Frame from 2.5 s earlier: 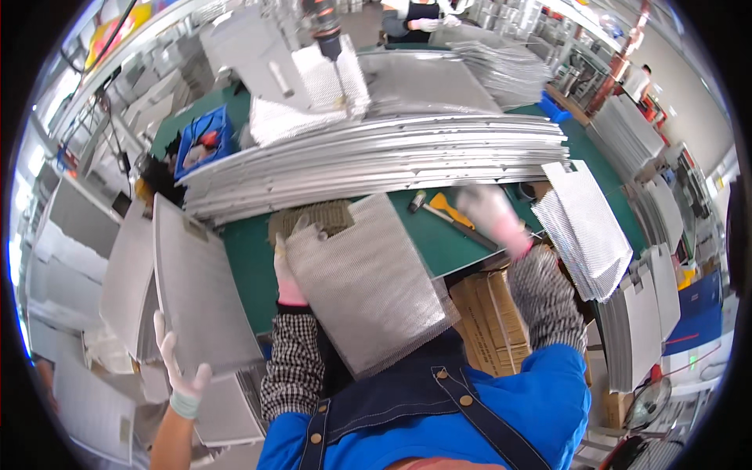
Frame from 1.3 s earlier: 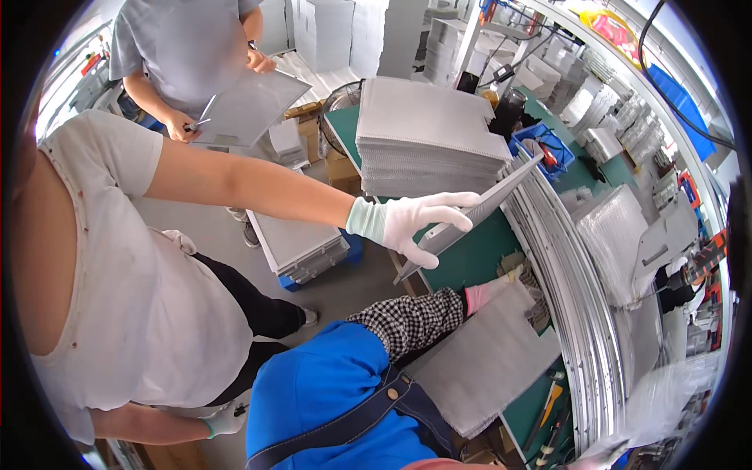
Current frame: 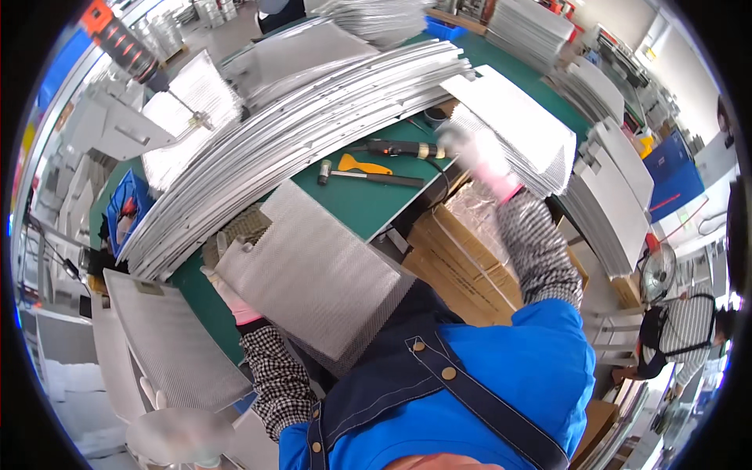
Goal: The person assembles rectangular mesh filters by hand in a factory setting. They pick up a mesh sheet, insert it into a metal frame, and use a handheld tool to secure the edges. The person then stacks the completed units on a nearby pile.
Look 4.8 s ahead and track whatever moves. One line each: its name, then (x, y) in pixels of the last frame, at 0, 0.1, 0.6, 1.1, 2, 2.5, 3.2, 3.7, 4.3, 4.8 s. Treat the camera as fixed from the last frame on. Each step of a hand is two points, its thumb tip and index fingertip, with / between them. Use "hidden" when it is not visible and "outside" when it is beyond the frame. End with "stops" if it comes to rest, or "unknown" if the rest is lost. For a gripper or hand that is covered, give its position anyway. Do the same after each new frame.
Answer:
notched metal mesh sheet: (315, 273) (315, 275) (313, 274) (316, 274) (312, 273) (315, 282) (278, 268) (346, 302) (351, 277) (330, 303)
thin notched metal mesh layer: (517, 120) (518, 119) (502, 101) (507, 119) (316, 258) (317, 279) (275, 273) hidden hidden hidden
left hand: (204, 263)/(226, 236) (204, 267)/(226, 238) (204, 269)/(221, 240) (206, 268)/(223, 239) (202, 271)/(231, 232) (204, 270)/(235, 238) (164, 295)/(179, 259) (259, 359)/(285, 277) (254, 346)/(276, 264) (288, 273)/(276, 241)
right hand: (443, 142)/(443, 137) (483, 115)/(488, 96) (503, 109)/(505, 101) (505, 155)/(502, 116) (366, 221)/(357, 200) (360, 232)/(348, 220) (356, 258)/(346, 246) (370, 229)/(350, 211) (319, 185)/(316, 173) (310, 143)/(293, 130)

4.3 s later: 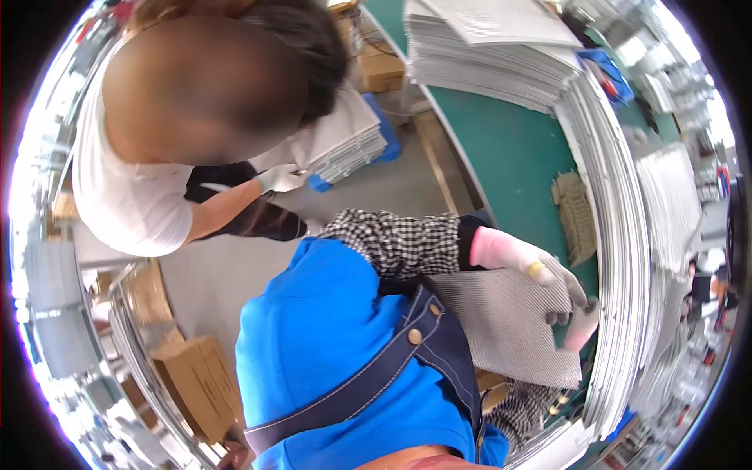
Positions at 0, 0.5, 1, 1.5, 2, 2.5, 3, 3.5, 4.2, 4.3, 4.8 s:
notched metal mesh sheet: (508, 323) (506, 312) (517, 318) (515, 315) (516, 313) (514, 312) (514, 313) (519, 299) (512, 294) (512, 297) (523, 320)
small olive latch plate: hidden hidden (589, 296) (574, 293) (570, 289) (565, 288) (563, 295) (565, 280) (571, 278) (572, 279) (571, 320)
aluminum frame strip: hidden hidden hidden hidden hidden hidden hidden hidden (659, 269) (656, 276) (610, 268)
left hand: (551, 284)/(579, 306) (556, 293)/(578, 284) (568, 241)/(571, 271) (552, 278)/(569, 262) (554, 280)/(557, 257) (566, 263)/(579, 264) (553, 279)/(573, 272) (583, 222)/(575, 223) (567, 231)/(572, 222) (570, 231)/(571, 225) (573, 259)/(572, 262)
right hand: (576, 301)/(585, 302) (629, 360)/(639, 339) (594, 316)/(588, 306) (587, 313)/(584, 302) (579, 309)/(581, 300) (569, 317)/(570, 309) (571, 322)/(571, 315) (601, 298)/(604, 283) (649, 381)/(658, 374) (637, 417)/(647, 412) (565, 444)/(564, 442)

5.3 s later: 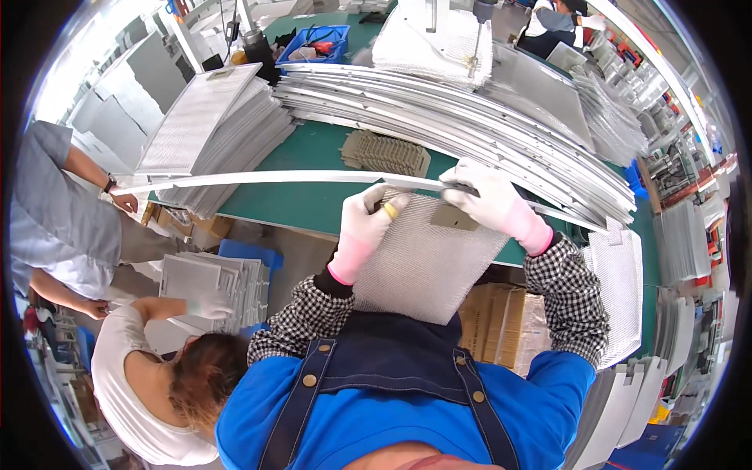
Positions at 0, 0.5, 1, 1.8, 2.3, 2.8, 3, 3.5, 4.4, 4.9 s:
notched metal mesh sheet: (421, 258) (422, 258) (421, 263) (411, 267) (403, 252) (444, 223) (515, 196) (522, 166) (462, 164) (466, 187)
small olive latch plate: (455, 216) (453, 223) (439, 233) (418, 229) (397, 218) (486, 165) (580, 125) (586, 69) (505, 59) (519, 110)
aluminum frame strip: (382, 179) (385, 193) (394, 210) (391, 212) (377, 198) (424, 135) (540, 70) (528, 3) (446, 4) (461, 59)
left hand: (406, 198)/(407, 190) (400, 204)/(396, 187) (379, 219)/(375, 192) (384, 222)/(375, 210) (368, 208)/(359, 198) (390, 156)/(391, 128) (490, 86)/(464, 61) (470, 45)/(461, 44) (374, 136)/(379, 130) (361, 234)/(365, 224)
right hand: (447, 195)/(444, 182) (458, 213)/(452, 202) (514, 239)/(516, 229) (490, 245)/(493, 231) (462, 261)/(466, 251) (533, 246)/(524, 245) (589, 224)/(588, 213) (599, 206)/(598, 181) (552, 205)/(554, 180) (540, 230)/(532, 217)

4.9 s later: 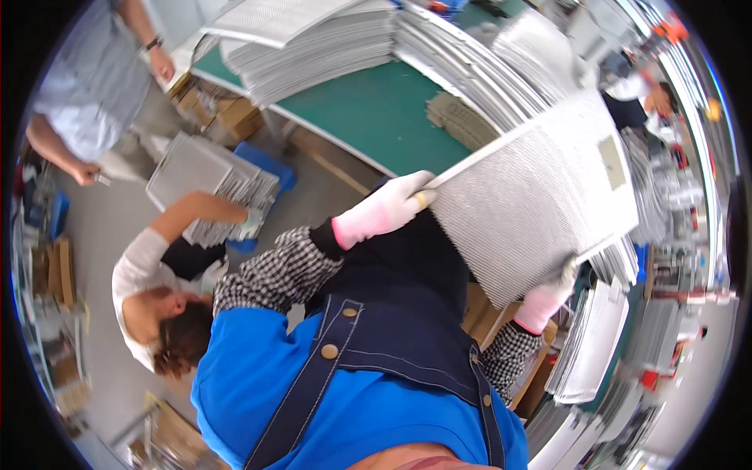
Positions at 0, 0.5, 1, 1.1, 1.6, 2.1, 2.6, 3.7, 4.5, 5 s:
notched metal mesh sheet: (538, 197) (556, 141) (432, 242) (428, 238) (415, 235) (416, 240) (427, 250) (541, 177) (455, 217) (480, 235)
small olive latch plate: (611, 162) (505, 178) (353, 210) (350, 207) (331, 198) hidden hidden (501, 213) (449, 283) (446, 288)
aluminum frame strip: (587, 94) (471, 67) (456, 179) (460, 183) (458, 190) (481, 209) (503, 235) (498, 217) (446, 288) (511, 185)
left hand: (435, 194)/(436, 185) (435, 143)/(439, 145) (451, 179)/(471, 163) (439, 180)/(450, 168) (440, 191)/(442, 183) (471, 209)/(469, 201) (495, 241)/(490, 228) (503, 93)/(500, 85) (491, 166)/(491, 144) (486, 176)/(482, 165)
right hand: (573, 263)/(568, 249) (614, 199)/(613, 185) (463, 201)/(461, 192) (473, 205)/(473, 199) (474, 205)/(471, 199) (502, 236)/(499, 230) (514, 245)/(505, 258) (601, 229)/(604, 219) (513, 164)/(511, 157) (542, 222)/(541, 207)

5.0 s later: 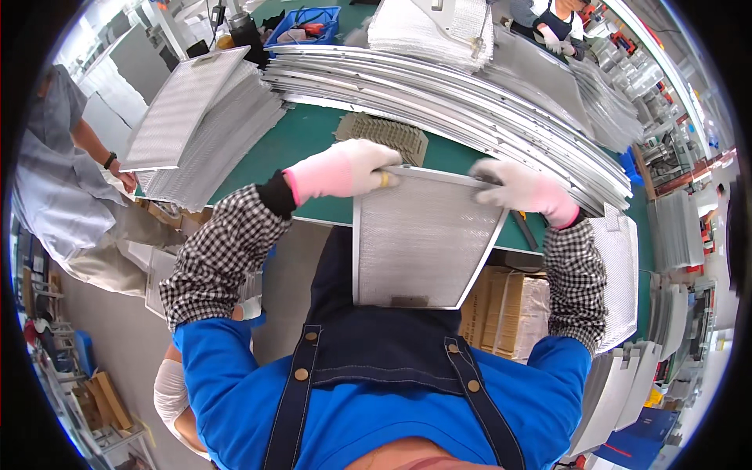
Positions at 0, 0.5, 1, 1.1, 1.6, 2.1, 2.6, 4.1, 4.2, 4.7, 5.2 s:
notched metal mesh sheet: (421, 237) (424, 245) (423, 258) (420, 257) (412, 259) (410, 264) (409, 248) (326, 136) (324, 135) (330, 136) (324, 131)
small olive latch plate: (409, 302) (405, 305) (405, 311) (403, 312) (394, 318) (393, 319) (405, 304) (264, 136) (265, 135) (271, 135) (261, 133)
aluminum frame strip: (429, 175) (420, 181) (425, 184) (415, 178) (408, 192) (411, 196) (386, 185) (317, 77) (313, 75) (330, 79) (320, 86)
small black-handled mallet: hidden hidden hidden hidden hidden hidden hidden hidden hidden (503, 216) (482, 153)
left hand: (396, 182)/(393, 171) (405, 184)/(401, 173) (416, 185)/(403, 148) (406, 186)/(398, 159) (385, 209)/(394, 189) (385, 213)/(394, 197) (370, 195)/(371, 173) (458, 144)/(446, 128) (461, 149)/(443, 130) (461, 146)/(446, 131) (445, 142)/(432, 111)
right hand: (480, 194)/(475, 178) (443, 190)/(437, 182) (441, 193)/(439, 184) (439, 194)/(428, 178) (446, 202)/(421, 189) (452, 207)/(423, 196) (400, 197)/(407, 178) (507, 171)/(507, 163) (507, 168)/(505, 161) (501, 177)/(494, 182) (480, 136)/(471, 137)

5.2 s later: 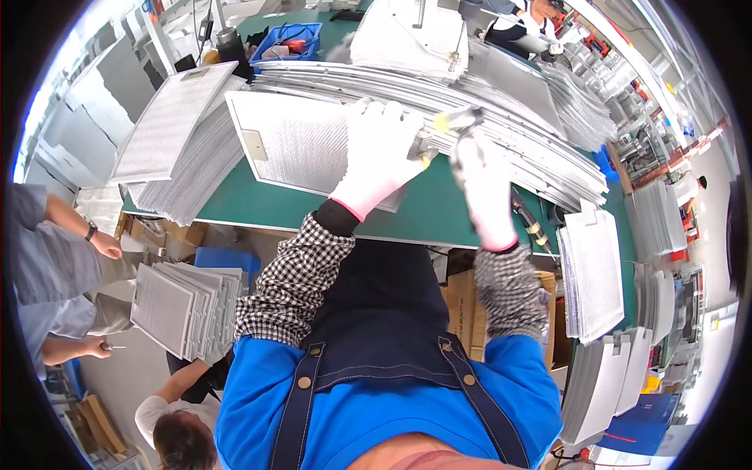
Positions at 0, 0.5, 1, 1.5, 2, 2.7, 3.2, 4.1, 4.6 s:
notched metal mesh sheet: (315, 143) (316, 149) (315, 153) (310, 155) (302, 152) (296, 148) (298, 150) (304, 142) (312, 146)
aluminum frame strip: (311, 100) (310, 106) (309, 115) (305, 128) (293, 122) (293, 102) (295, 115) (304, 105) (306, 104)
small black-handled mallet: (464, 159) (532, 94) (492, 123) (467, 183) (461, 143) (478, 204) stops
left hand: (429, 151)/(416, 123) (431, 157)/(417, 132) (430, 154)/(413, 130) (421, 158)/(408, 139) (421, 157)/(408, 145) (429, 144)/(412, 133) (425, 145)/(412, 133) (421, 142)/(420, 119) (423, 148)/(413, 124)
right hand: (461, 143)/(453, 145) (491, 112)/(486, 79) (478, 132)/(467, 109) (467, 156)/(454, 151) (473, 155)/(461, 132) (258, 287)/(230, 265) outside outside outside

